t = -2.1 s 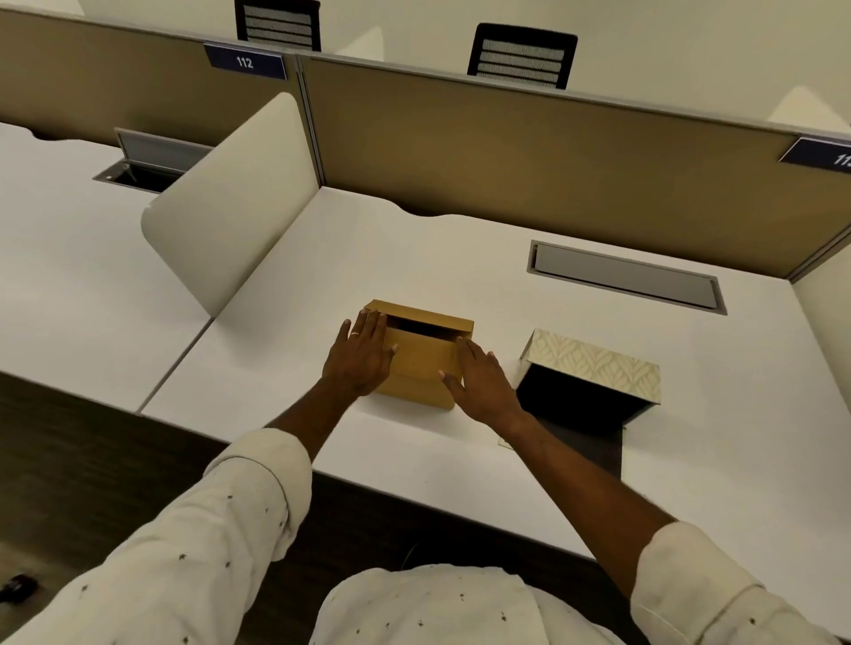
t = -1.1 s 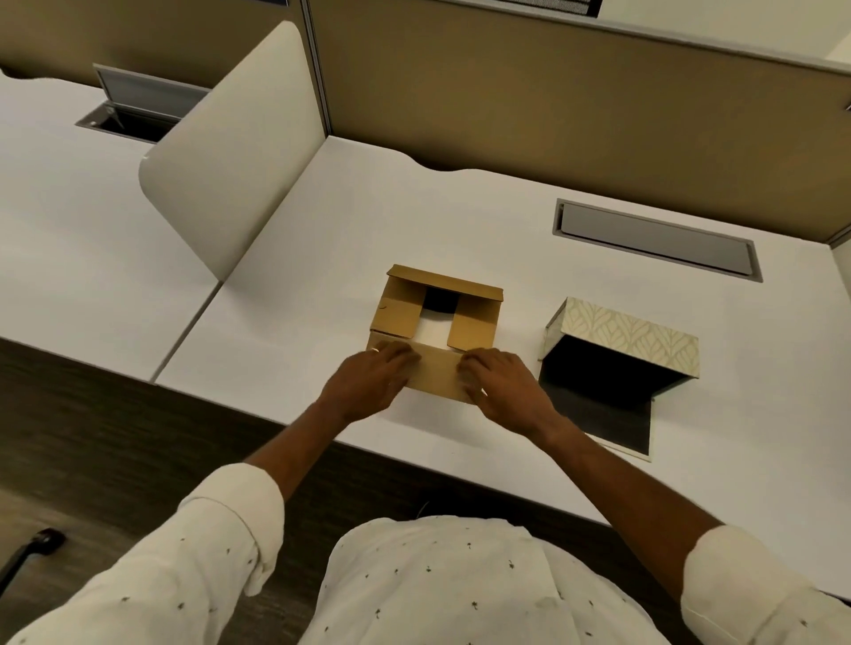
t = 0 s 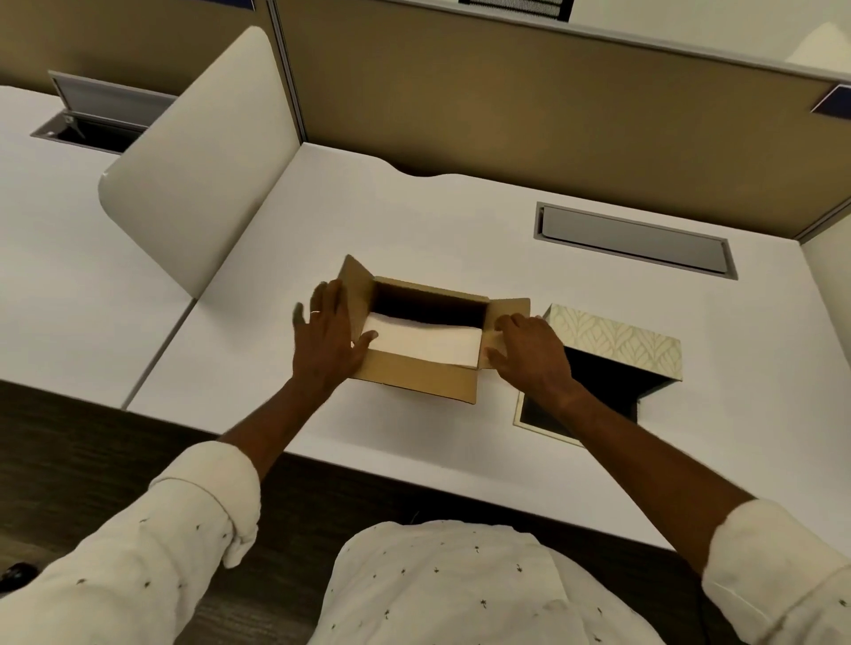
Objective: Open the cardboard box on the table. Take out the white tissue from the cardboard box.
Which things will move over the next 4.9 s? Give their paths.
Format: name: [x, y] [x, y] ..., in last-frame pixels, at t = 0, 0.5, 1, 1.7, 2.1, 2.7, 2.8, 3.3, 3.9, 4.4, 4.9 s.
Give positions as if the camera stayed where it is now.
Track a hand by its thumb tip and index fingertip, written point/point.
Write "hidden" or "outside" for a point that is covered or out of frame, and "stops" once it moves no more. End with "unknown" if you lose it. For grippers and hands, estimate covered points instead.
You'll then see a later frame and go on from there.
brown cardboard box: [425, 336] [436, 339] [456, 332] [441, 326] [435, 326] [424, 322] stops
left hand: [374, 334]/[342, 292] [421, 379]/[371, 307] [430, 385]/[389, 315] [410, 373]/[369, 315] [408, 368]/[376, 308] [417, 327]/[398, 283] [422, 321]/[415, 292] [426, 350]/[409, 330] [422, 350]/[410, 330] [422, 359]/[415, 339] [420, 357]/[412, 334]
right hand: [490, 350]/[501, 328] [466, 354]/[473, 275] [477, 327]/[484, 265] [465, 342]/[466, 280] [462, 348]/[463, 281] [449, 285]/[454, 279] [434, 310]/[436, 297] [421, 342]/[434, 333] [426, 351]/[431, 341] stops

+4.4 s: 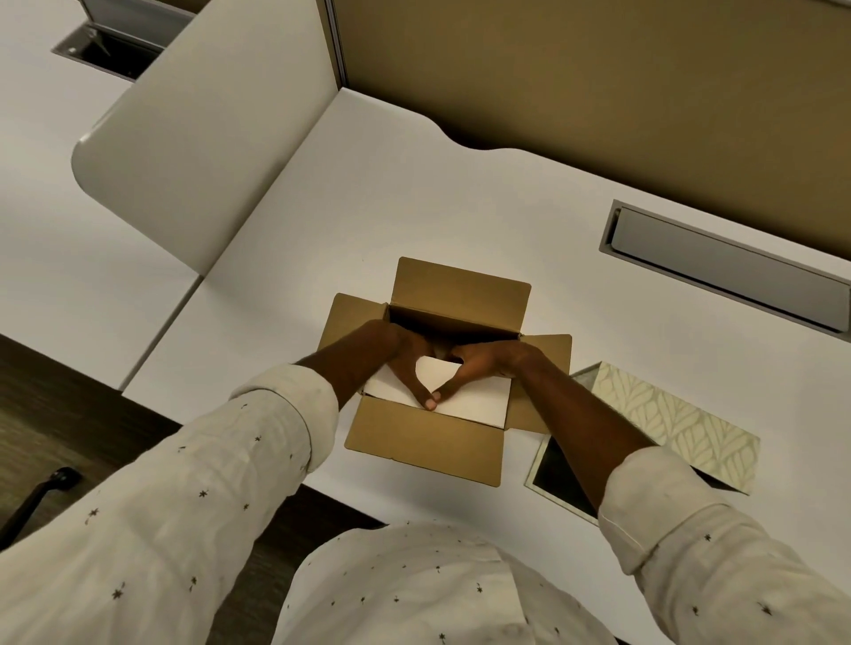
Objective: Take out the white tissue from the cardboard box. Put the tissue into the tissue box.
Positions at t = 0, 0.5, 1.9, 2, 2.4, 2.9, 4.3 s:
stack of white tissues: [439, 386] [439, 389] [410, 368] [410, 365] [465, 392] [612, 508] [631, 482]
left hand: [430, 404]/[429, 366] [428, 401]/[427, 359] [370, 388]/[383, 308] [374, 377]/[377, 297] [400, 349]/[411, 301] [578, 445]/[566, 405] [579, 442]/[551, 434]
right hand: [437, 396]/[447, 370] [437, 398]/[443, 373] [435, 404]/[436, 316] [433, 404]/[440, 302] [515, 403]/[539, 291] [691, 535]/[651, 503] [685, 504]/[675, 495]

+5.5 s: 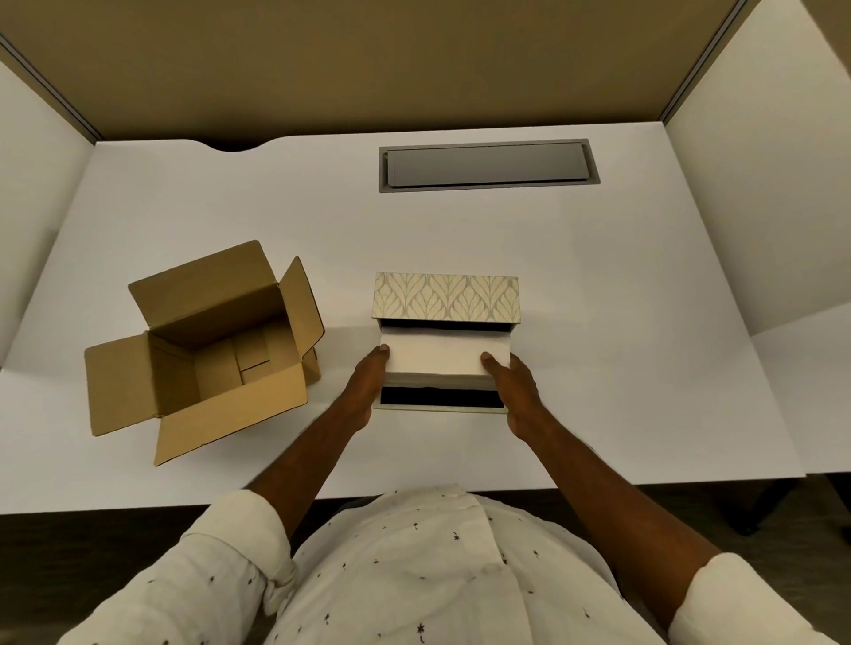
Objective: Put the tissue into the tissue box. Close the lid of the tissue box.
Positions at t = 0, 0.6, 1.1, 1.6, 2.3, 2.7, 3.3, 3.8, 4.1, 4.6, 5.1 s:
stack of white tissues: [443, 356] [443, 356] [441, 358] [441, 360] [438, 364] [435, 366] [420, 376] [422, 391] stops
patterned tissue box with lid: [445, 322] [445, 322] [445, 322] [437, 318] [438, 317] [437, 319] [435, 325] [433, 343] [440, 351] [445, 364] [445, 366]
left hand: [384, 348]/[380, 355] [384, 348]/[381, 356] [397, 377]/[374, 349] [432, 397]/[473, 361] [424, 381]/[472, 347] [427, 382]/[471, 346] [431, 407]/[475, 392] [430, 421]/[444, 383] [425, 436]/[441, 402] [412, 422]/[418, 383] [417, 430]/[411, 384]
right hand: [486, 353]/[495, 352] [485, 352]/[503, 351] [509, 342]/[540, 337] [459, 312]/[467, 263] [463, 315]/[471, 269] [462, 324]/[468, 277] [461, 340]/[468, 293] [461, 362]/[468, 315] [464, 385]/[467, 348] [485, 408]/[467, 387] [497, 421]/[475, 393]

